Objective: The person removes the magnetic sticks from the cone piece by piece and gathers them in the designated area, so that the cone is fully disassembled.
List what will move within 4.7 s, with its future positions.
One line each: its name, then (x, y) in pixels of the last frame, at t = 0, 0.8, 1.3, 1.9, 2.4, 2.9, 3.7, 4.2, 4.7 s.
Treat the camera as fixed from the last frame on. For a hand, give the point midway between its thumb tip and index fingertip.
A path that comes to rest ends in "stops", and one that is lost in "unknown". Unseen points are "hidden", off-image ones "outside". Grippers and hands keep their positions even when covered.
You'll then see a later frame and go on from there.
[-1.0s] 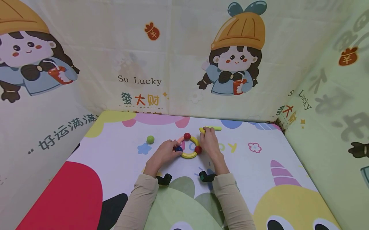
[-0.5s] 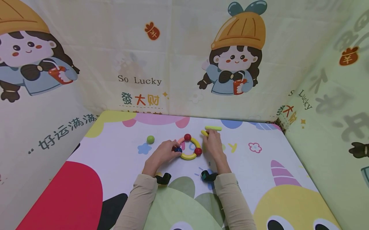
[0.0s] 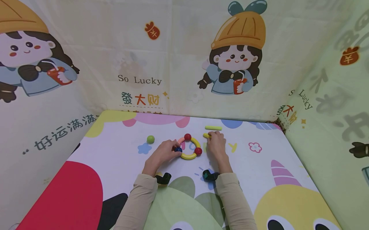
straight yellow magnetic stick: (208, 136) (208, 136) (209, 133) (208, 131) (209, 131) (209, 131) (214, 131) stops
right hand: (209, 137) (212, 137) (213, 133) (213, 131) (212, 131) (208, 131) (199, 138) stops

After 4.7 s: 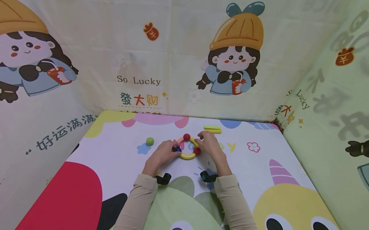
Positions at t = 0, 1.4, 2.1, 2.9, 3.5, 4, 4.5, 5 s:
straight pink magnetic stick: hidden (177, 166) (177, 166) (176, 166) (178, 160) (179, 159) (186, 152) (198, 139)
right hand: (196, 139) (190, 145) (179, 154) (175, 168) (178, 168) (180, 165) (187, 156) (198, 142)

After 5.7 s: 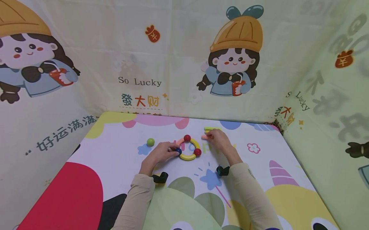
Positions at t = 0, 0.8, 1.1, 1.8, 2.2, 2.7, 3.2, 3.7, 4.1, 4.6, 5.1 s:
straight pink magnetic stick: (205, 137) (208, 135) (208, 135) (215, 135) stops
right hand: (206, 138) (210, 136) (209, 135) (201, 137) (196, 141) (194, 144) (195, 145) (196, 148) stops

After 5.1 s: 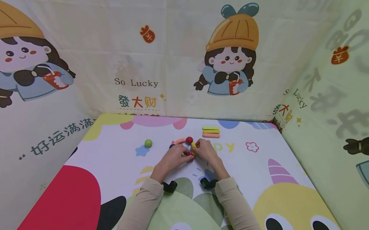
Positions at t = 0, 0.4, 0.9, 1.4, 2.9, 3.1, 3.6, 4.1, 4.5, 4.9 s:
red magnetic ball: (190, 155) (191, 155) (190, 156) (191, 157) (175, 158) (172, 157) (165, 152) (161, 153) (158, 155) (157, 157)
left hand: (192, 158) (191, 159) (191, 160) (191, 160) (178, 163) (175, 162) (166, 160) (161, 159) (158, 161) (157, 163)

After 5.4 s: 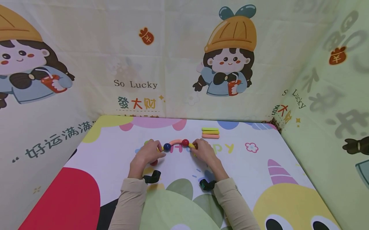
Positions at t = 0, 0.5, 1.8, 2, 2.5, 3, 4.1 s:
curved yellow magnetic stick: (192, 146) (189, 147) (187, 150) (188, 148) (190, 147) (200, 144) (216, 141)
curved yellow magnetic stick: (161, 149) (151, 156) stops
red magnetic ball: (185, 143) (183, 145) (180, 149) stops
red magnetic ball: (154, 163) (147, 164) (143, 168) stops
blue magnetic ball: (167, 147) hidden (159, 152) stops
left hand: (162, 155) (177, 147) (182, 148) stops
right hand: (192, 149) (189, 149) (187, 152) (188, 151) (191, 150) (200, 147) (218, 144)

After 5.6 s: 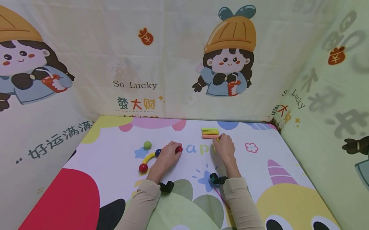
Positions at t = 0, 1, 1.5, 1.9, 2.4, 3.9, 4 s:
left hand: (181, 150) (181, 151) (181, 150) (180, 150) (172, 146) (175, 151) (174, 151)
right hand: (218, 140) (207, 141) (202, 140) (195, 143) (189, 146) (182, 153) (182, 153)

